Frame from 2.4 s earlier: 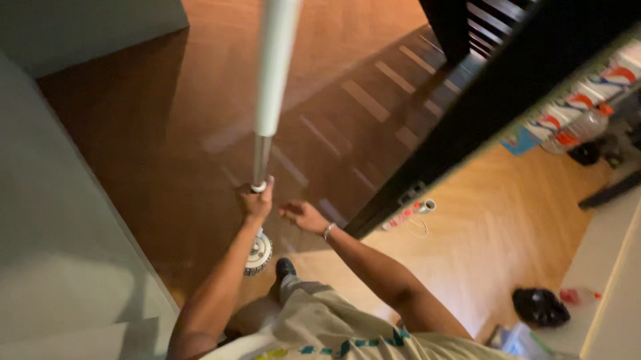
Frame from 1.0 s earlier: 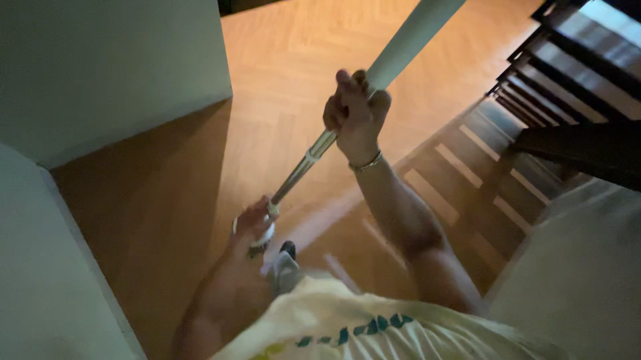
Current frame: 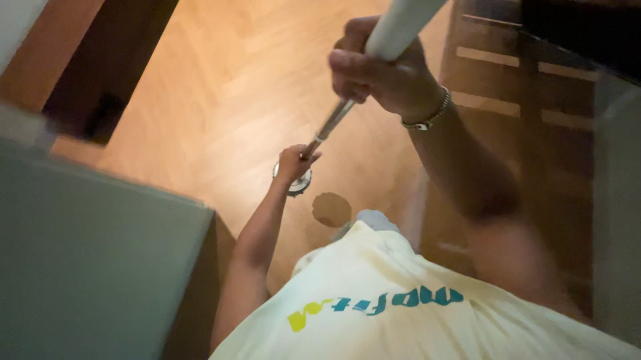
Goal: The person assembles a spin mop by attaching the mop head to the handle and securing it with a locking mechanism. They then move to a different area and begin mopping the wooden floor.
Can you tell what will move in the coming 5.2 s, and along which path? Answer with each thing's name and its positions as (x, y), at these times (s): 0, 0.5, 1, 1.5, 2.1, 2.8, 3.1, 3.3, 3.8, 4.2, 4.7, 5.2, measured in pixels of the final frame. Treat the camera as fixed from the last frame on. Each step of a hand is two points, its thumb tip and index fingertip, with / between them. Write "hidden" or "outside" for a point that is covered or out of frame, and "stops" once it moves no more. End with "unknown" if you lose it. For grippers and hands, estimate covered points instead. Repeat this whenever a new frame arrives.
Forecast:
spin mop with white and metal handle: (322, 135) outside outside outside outside outside outside outside outside outside outside outside
left hand: (321, 155)/(310, 154) (351, 36)/(342, 34) outside outside outside outside outside outside outside outside outside outside
right hand: (341, 61)/(363, 75) outside outside outside outside outside outside outside outside outside outside outside

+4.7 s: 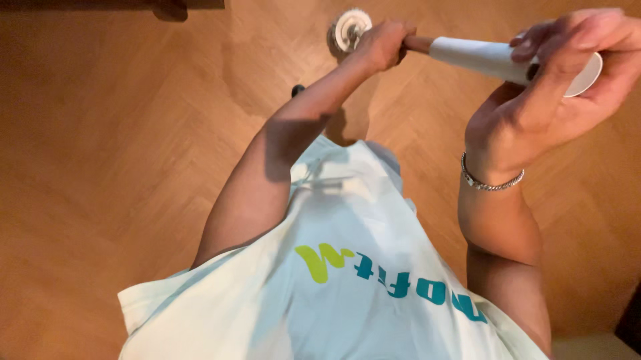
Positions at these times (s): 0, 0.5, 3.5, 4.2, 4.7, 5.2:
spin mop with white and metal handle: (417, 44) outside outside outside outside outside
left hand: (404, 50)/(409, 43) outside outside outside outside outside
right hand: (592, 35)/(562, 58) outside outside outside outside outside

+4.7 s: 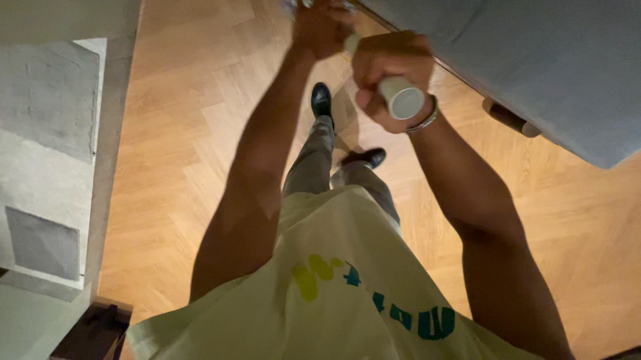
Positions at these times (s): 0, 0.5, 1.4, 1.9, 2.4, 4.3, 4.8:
spin mop with white and metal handle: (350, 41) (371, 67) (198, 24) outside outside (125, 85) (280, 160)
left hand: (354, 37)/(355, 26) (370, 68)/(376, 51) (243, 31)/(242, 24) unknown
right hand: (353, 97)/(375, 94) (409, 123)/(422, 131) (130, 36)/(158, 39) outside outside (86, 130)/(120, 134) (316, 224)/(311, 225)

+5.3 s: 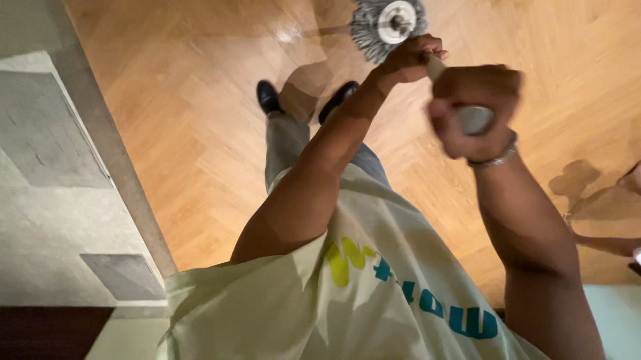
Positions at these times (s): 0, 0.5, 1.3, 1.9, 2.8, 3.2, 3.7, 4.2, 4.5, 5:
spin mop with white and metal handle: (431, 60) (271, 58) (415, 41) outside outside outside outside outside outside outside
left hand: (458, 53)/(446, 52) (300, 47)/(293, 48) (422, 26)/(408, 20) outside outside outside outside outside outside/(617, 1) outside
right hand: (428, 100)/(443, 113) (207, 104)/(231, 101) (537, 79)/(523, 89) (601, 103)/(616, 96) outside outside outside outside outside outside

